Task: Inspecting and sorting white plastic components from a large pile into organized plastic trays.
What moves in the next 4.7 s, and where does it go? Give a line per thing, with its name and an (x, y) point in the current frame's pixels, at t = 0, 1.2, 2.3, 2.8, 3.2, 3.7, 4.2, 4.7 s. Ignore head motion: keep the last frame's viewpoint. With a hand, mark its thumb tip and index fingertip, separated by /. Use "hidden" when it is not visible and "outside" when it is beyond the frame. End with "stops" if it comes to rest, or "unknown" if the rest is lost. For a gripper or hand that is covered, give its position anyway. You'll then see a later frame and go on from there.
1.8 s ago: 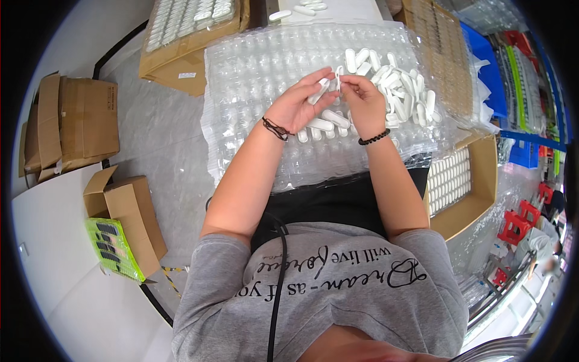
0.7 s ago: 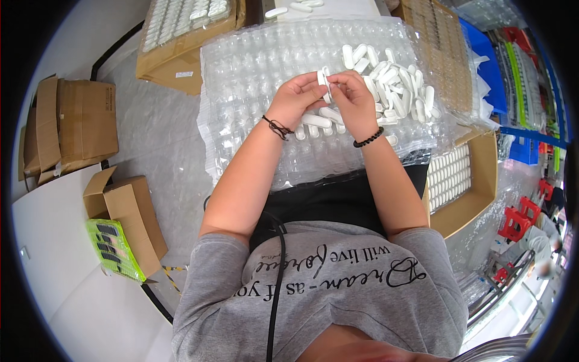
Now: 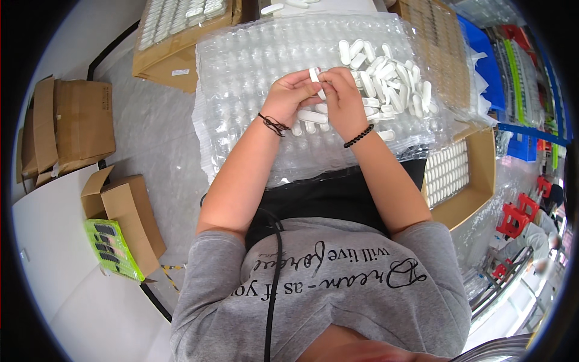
bunch of white plastic shells: (317, 83) (305, 72) (312, 77) (303, 82) (301, 85) (303, 95) (303, 94) (293, 84)
white oblong plastic shell: hidden (329, 85) (324, 77) (320, 75) (323, 83) (319, 81) (319, 84) (297, 80)
thin white plastic cover: hidden hidden hidden (336, 73) (329, 79) (325, 81) hidden hidden
left hand: (317, 86)/(318, 75) (305, 65)/(308, 67) (309, 70)/(315, 64) (317, 76)/(320, 67) (317, 78)/(319, 69) (317, 78)/(320, 69) (316, 82)/(316, 70) (295, 63)/(297, 57)
right hand: (326, 85)/(322, 79) (329, 85)/(331, 78) (329, 84)/(328, 72) (337, 82)/(337, 73) (328, 87)/(328, 79) (329, 86)/(329, 79) (324, 89)/(321, 83) (321, 109)/(319, 98)

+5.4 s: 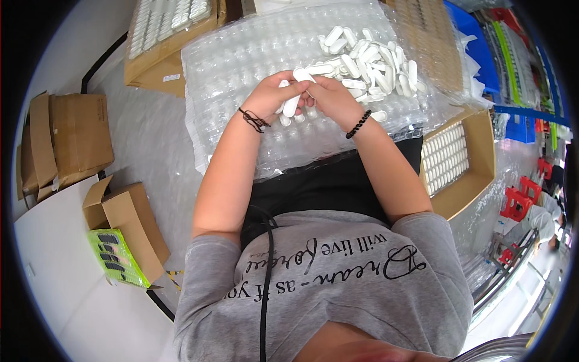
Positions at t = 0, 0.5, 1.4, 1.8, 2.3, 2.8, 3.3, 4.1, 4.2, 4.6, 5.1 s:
bunch of white plastic shells: (290, 100) (285, 95) (289, 91) (290, 93) (290, 96) (288, 101) (284, 92) (287, 97) (287, 96) (287, 96) (285, 84)
white oblong plastic shell: (304, 77) (294, 82) (293, 73) (296, 73) (300, 77) (300, 81) (300, 69) (304, 80) (302, 80) (304, 82) (294, 70)
thin white plastic cover: hidden hidden (307, 75) (307, 68) (313, 68) (322, 80) (312, 72) (310, 78) (308, 78) hidden hidden
left hand: (306, 83)/(306, 82) (292, 81)/(295, 71) (292, 67)/(301, 66) (296, 70)/(298, 66) (299, 71)/(305, 70) (298, 76)/(307, 77) (301, 79)/(301, 64) (305, 80)/(311, 69) (305, 80)/(310, 69) (305, 82)/(309, 72) (287, 64)/(298, 59)
right hand: (305, 87)/(301, 97) (360, 75)/(351, 70) (307, 84)/(305, 75) (313, 75)/(309, 68) (313, 79)/(313, 70) (311, 85)/(305, 74) (315, 79)/(316, 72) (311, 86)/(314, 82) (312, 87)/(314, 82) (310, 92)/(312, 86) (345, 51)/(346, 45)

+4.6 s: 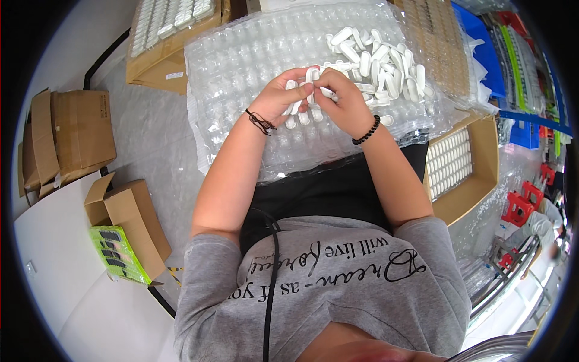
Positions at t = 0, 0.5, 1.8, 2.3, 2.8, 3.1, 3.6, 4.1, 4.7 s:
bunch of white plastic shells: (293, 100) (291, 87) (299, 93) (298, 97) (296, 94) (296, 93) (292, 83) (276, 73) (298, 92)
white oblong plastic shell: (310, 86) (301, 73) hidden hidden hidden hidden hidden hidden hidden
white oblong plastic shell: hidden hidden (313, 79) (312, 87) (309, 81) (310, 81) (303, 70) (277, 62) hidden
left hand: (312, 86)/(316, 74) (293, 67)/(305, 61) (312, 80)/(315, 74) (315, 86)/(317, 77) (309, 80)/(313, 73) (308, 80)/(312, 73) (298, 73)/(300, 64) (276, 63)/(279, 48) (306, 75)/(310, 77)
right hand: (316, 96)/(319, 90) (353, 54)/(355, 47) (331, 79)/(335, 68) (326, 100)/(320, 90) (321, 87)/(316, 79) (318, 87)/(314, 81) (326, 67)/(317, 58) (344, 51)/(340, 40) (316, 80)/(306, 74)

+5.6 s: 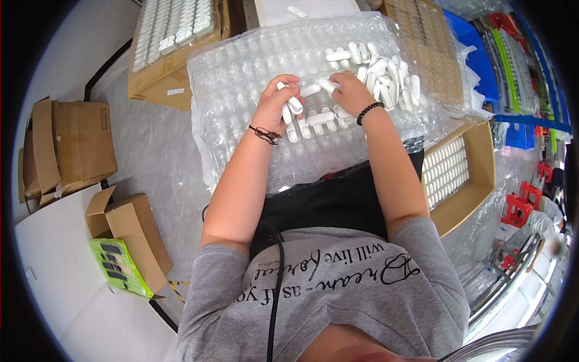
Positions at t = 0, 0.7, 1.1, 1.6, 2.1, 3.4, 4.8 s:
bunch of white plastic shells: (289, 104) (298, 105) (301, 112) (302, 114) (305, 122) (294, 1) (298, 15)
white oblong plastic shell: (328, 87) (300, 81) (312, 93) (310, 95) (313, 103) hidden hidden
left hand: (294, 90)/(295, 80) (302, 89)/(305, 82) (310, 94)/(313, 92) (309, 95)/(317, 95) (312, 101)/(322, 105) outside/(292, 0) (376, 236)/(429, 153)
right hand: (338, 89)/(334, 79) (321, 93)/(315, 85) (329, 94)/(324, 74) (322, 100)/(322, 68) (322, 107)/(320, 66) (343, 108)/(345, 91) (351, 130)/(351, 118)

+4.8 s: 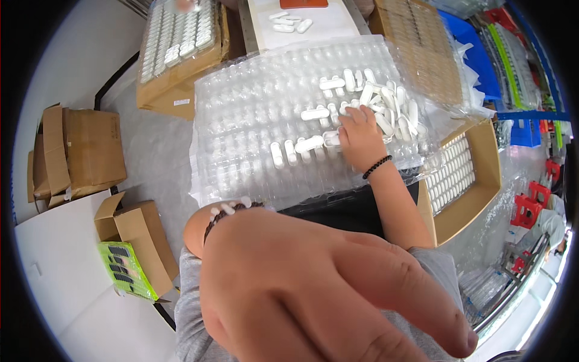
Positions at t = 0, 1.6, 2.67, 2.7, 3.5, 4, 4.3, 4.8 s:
white oblong plastic shell: hidden (284, 91) (296, 101) (296, 101) (292, 95) (292, 96) (296, 95) (317, 100)
left hand: (323, 213)/(372, 131) (277, 90)/(278, 85) (304, 98)/(300, 90) (305, 99)/(301, 91) (293, 94)/(292, 89) (289, 98)/(286, 89) (290, 96)/(291, 87) (312, 102)/(317, 92)
right hand: (344, 133)/(344, 121) (324, 111)/(322, 110) (334, 100)/(330, 95) (331, 103)/(330, 99) (320, 111)/(332, 107) (330, 109)/(328, 101) (328, 108)/(326, 104) (323, 106)/(321, 101)

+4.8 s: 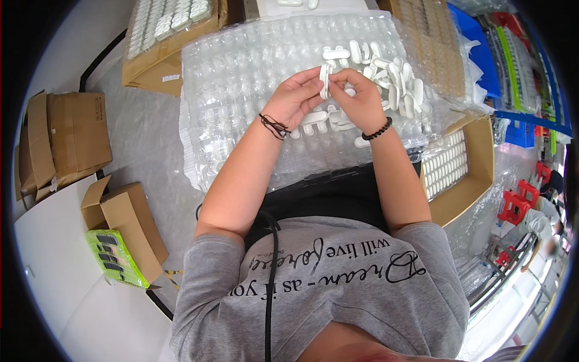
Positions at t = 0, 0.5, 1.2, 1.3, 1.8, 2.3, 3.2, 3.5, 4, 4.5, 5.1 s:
white oblong plastic shell: (324, 81) (319, 86) (300, 86) (302, 86) (302, 89) (303, 90) (285, 90) (293, 92) (299, 96) (308, 101) (305, 101)
white oblong plastic shell: hidden hidden (334, 72) (330, 73) (324, 75) (322, 84) (293, 69) (302, 65) (316, 69) (321, 79) (324, 81)
thin white plastic cover: hidden hidden hidden hidden hidden hidden hidden hidden (351, 80) (330, 83) (336, 77)
left hand: (319, 82)/(324, 73) (313, 82)/(321, 68) (313, 78)/(307, 71) (318, 80)/(311, 71) (316, 84)/(312, 66) (319, 89)/(318, 67) (289, 70)/(283, 62) (302, 74)/(298, 60) (308, 72)/(314, 66) (317, 76)/(326, 67) (319, 77)/(326, 72)
right hand: (331, 88)/(329, 83) (348, 80)/(343, 80) (338, 77)/(335, 68) (332, 83)/(331, 68) (334, 83)/(330, 70) (343, 74)/(337, 68) (332, 86)/(329, 75) (358, 91)/(362, 87) (359, 84)/(356, 79) (338, 88)/(332, 83) (340, 84)/(345, 78)

